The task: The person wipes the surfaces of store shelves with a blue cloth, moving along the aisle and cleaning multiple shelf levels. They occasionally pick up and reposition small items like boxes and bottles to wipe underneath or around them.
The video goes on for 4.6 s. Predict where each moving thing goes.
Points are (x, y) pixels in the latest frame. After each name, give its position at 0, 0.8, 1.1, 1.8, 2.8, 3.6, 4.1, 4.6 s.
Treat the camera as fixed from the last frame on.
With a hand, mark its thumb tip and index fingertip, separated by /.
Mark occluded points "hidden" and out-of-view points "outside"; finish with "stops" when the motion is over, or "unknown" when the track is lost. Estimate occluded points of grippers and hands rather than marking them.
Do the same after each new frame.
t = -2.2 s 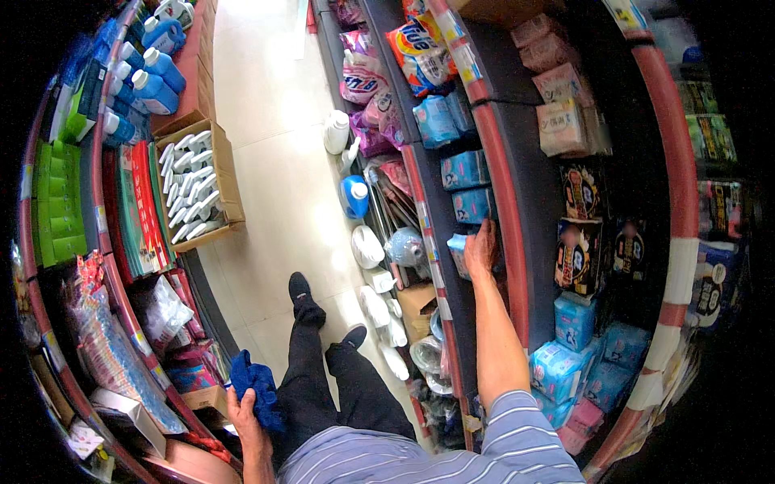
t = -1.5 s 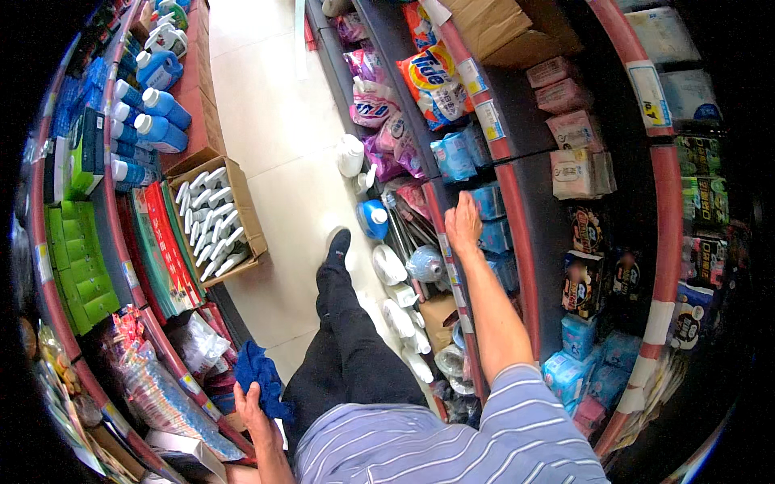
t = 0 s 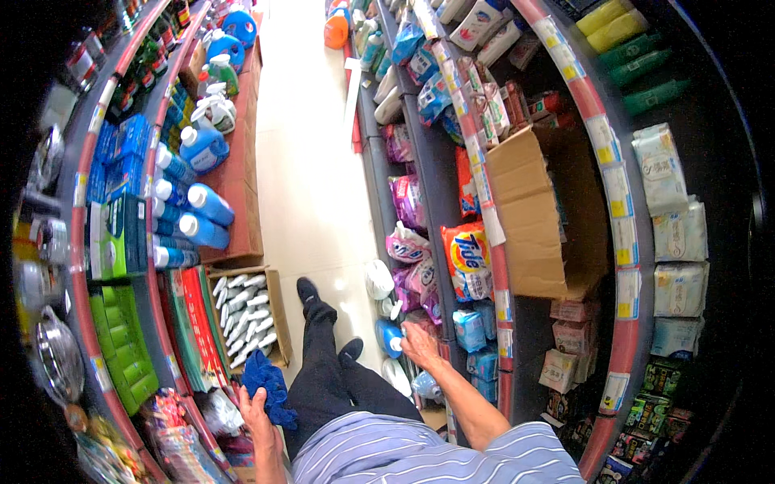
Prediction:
blue cloth: (266, 386) (230, 267) (235, 227) (255, 166) (265, 91) (263, 82) (254, 81) (244, 84)
left hand: (262, 390)/(255, 376) (219, 267)/(218, 260) (226, 223)/(225, 218) (250, 153)/(243, 160) (261, 86)/(263, 89) (259, 78)/(261, 83) (253, 76)/(254, 82) (243, 79)/(243, 84)
right hand: (407, 338)/(406, 323) (363, 253)/(364, 238) (363, 230)/(363, 217) (406, 138)/(410, 131) (557, 111)/(566, 127) (564, 149)/(579, 159) (505, 109)/(513, 104) (388, 121)/(390, 117)

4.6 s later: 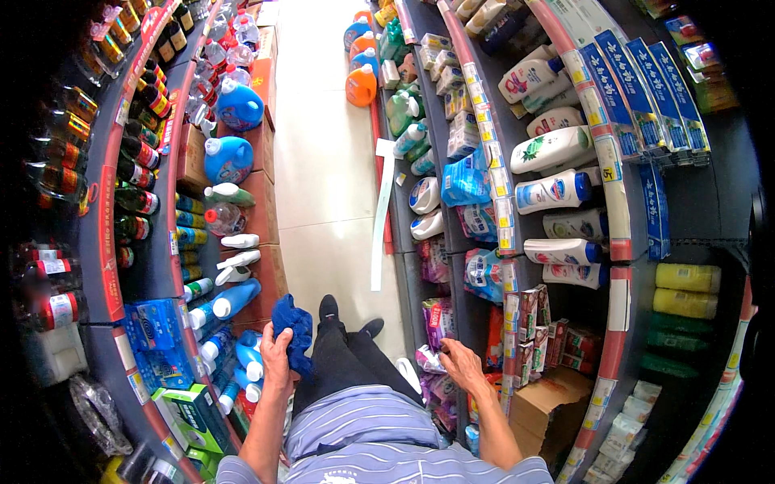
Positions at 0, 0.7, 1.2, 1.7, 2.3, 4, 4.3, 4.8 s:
blue cloth: (292, 330) (274, 268) (257, 222) (271, 166) (273, 131) (259, 70) (270, 51) (304, 17)
left hand: (290, 329)/(288, 319) (267, 266)/(263, 260) (250, 218)/(251, 214) (264, 162)/(262, 163) (267, 127)/(266, 129) (257, 67)/(256, 71) (268, 48)/(266, 52) (302, 13)/(299, 19)
right hand: (443, 356)/(443, 341) (411, 283)/(413, 268) (412, 214)/(423, 205) (447, 159)/(465, 156) (449, 101)/(465, 96) (444, 86)/(461, 83) (442, 88)/(459, 85) (444, 99)/(460, 91)

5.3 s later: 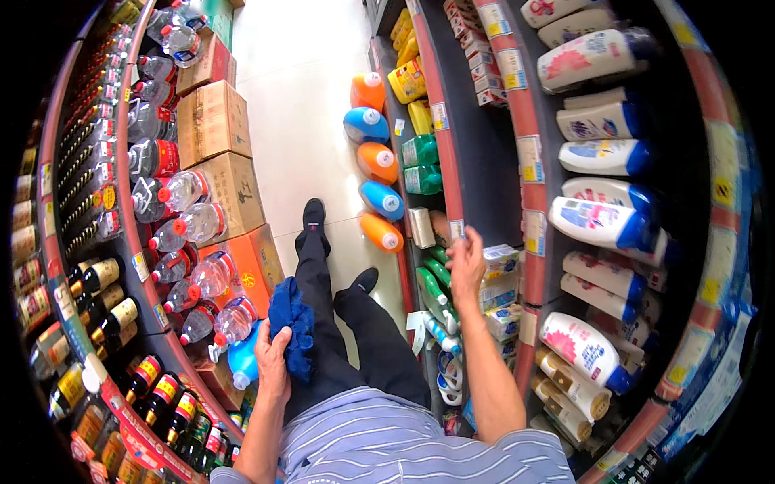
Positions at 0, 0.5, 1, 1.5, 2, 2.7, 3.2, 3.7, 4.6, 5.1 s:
blue cloth: (292, 324) (240, 267) (238, 251) (238, 239) (240, 241) (265, 278) (264, 284) (258, 280) (265, 271) (266, 271)
left hand: (288, 329)/(286, 314) (233, 271)/(233, 263) (227, 252)/(227, 247) (227, 240)/(229, 237) (232, 239)/(234, 232) (255, 278)/(255, 263) (255, 283)/(254, 275) (247, 279)/(246, 273) (253, 270)/(253, 266) (253, 270)/(252, 265)
right hand: (459, 241)/(466, 231) (485, 123)/(501, 123) (492, 110)/(510, 108) (476, 124)/(491, 114) (335, 294)/(338, 273) (465, 279)/(487, 269) (463, 284)/(494, 275) (482, 283)/(499, 274) (532, 230)/(541, 230) (530, 240)/(539, 232)

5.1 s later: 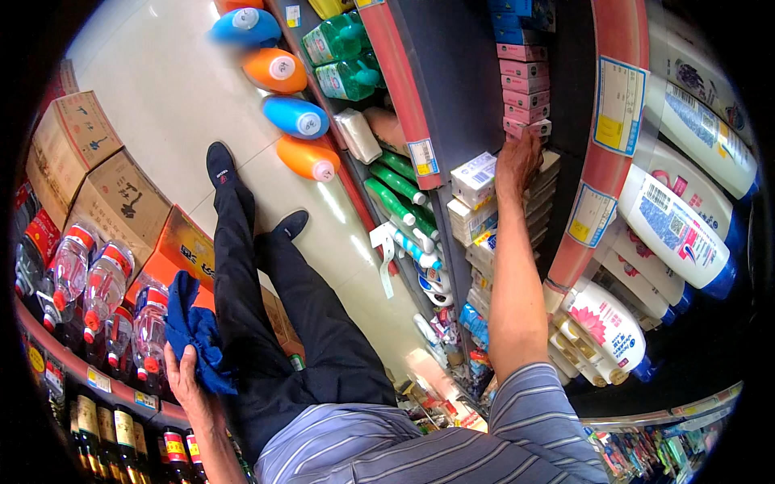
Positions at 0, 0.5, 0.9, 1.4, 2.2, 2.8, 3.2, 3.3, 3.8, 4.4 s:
blue cloth: (196, 329) (191, 330) (190, 328) (190, 329) (183, 327) (173, 330) (170, 331) (169, 332) (186, 341) (194, 343)
small pink soap box: (527, 128) (525, 128) (524, 128) (520, 126) (519, 125) (507, 130) (489, 133) (472, 133) outside outside
left hand: (184, 346)/(179, 328) (180, 345)/(176, 329) (178, 343)/(174, 326) (180, 343)/(174, 326) (174, 343)/(167, 325) (164, 344)/(159, 326) (162, 346)/(155, 324) (162, 348)/(155, 326) (184, 357)/(175, 333) (192, 358)/(183, 333)
right hand: (516, 140)/(525, 128) (525, 127)/(529, 125) (528, 127)/(532, 130) (531, 125)/(546, 122) (518, 123)/(530, 129) (507, 133)/(532, 137) (489, 143)/(491, 139) (473, 153)/(476, 145) outside/(518, 449) outside

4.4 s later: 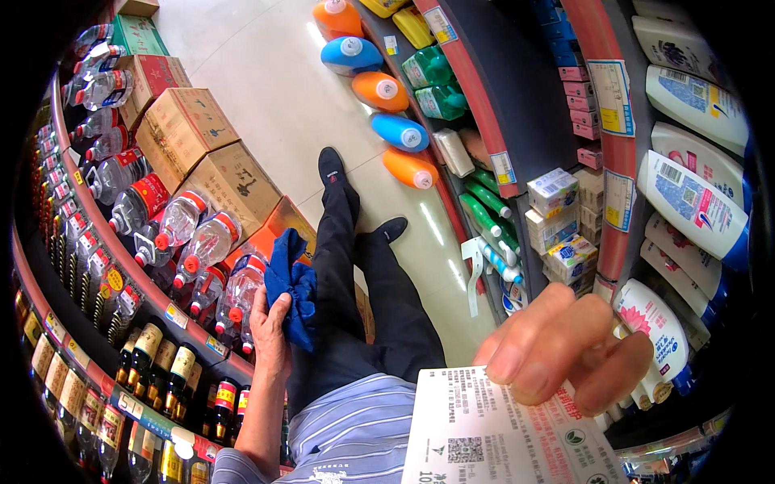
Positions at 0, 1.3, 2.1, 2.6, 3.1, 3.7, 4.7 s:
blue cloth: (291, 284) (263, 275) (253, 274) (257, 273) (264, 277) (334, 337) (682, 181)
small pink soap box: (503, 430) (575, 160) (583, 156) (591, 149) (595, 160) hidden hidden
left hand: (286, 293)/(283, 276) (254, 283)/(253, 269) (243, 283)/(243, 272) (246, 282)/(245, 273) (254, 287)/(253, 274) (328, 351)/(319, 311) (706, 176)/(697, 121)
right hand: (564, 447)/(572, 396) (578, 162)/(577, 166) (580, 153)/(583, 163) (587, 151)/(587, 155) (559, 148)/(564, 146) (456, 334)/(460, 319) (421, 368)/(428, 361)

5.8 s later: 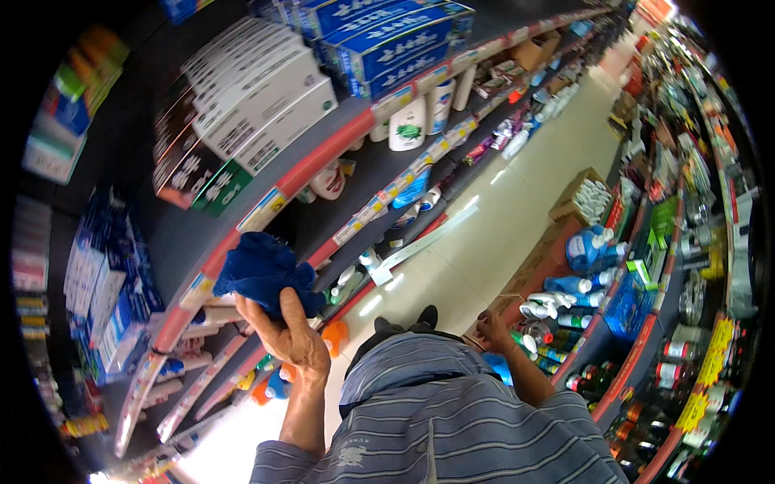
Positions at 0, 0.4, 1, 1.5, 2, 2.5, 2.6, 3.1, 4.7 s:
blue cloth: (265, 272) (311, 218) (447, 137) (507, 87) (521, 63) (549, 41) (554, 44) (585, 40) (560, 64)
left hand: (281, 290)/(245, 273) (333, 232)/(291, 214) (459, 146)/(418, 128) (514, 93)/(485, 77) (529, 69)/(506, 56) (557, 45)/(536, 35) (563, 47)/(541, 38) (592, 42)/(573, 32) (561, 58)/(549, 55)
right hand: (478, 325)/(478, 318) (479, 338)/(481, 334) (515, 301)/(516, 299) (540, 283)/(540, 282) (559, 265)/(558, 267) (573, 226)/(573, 227) (579, 218)/(578, 220) (591, 201)/(590, 202) (625, 151)/(625, 152)

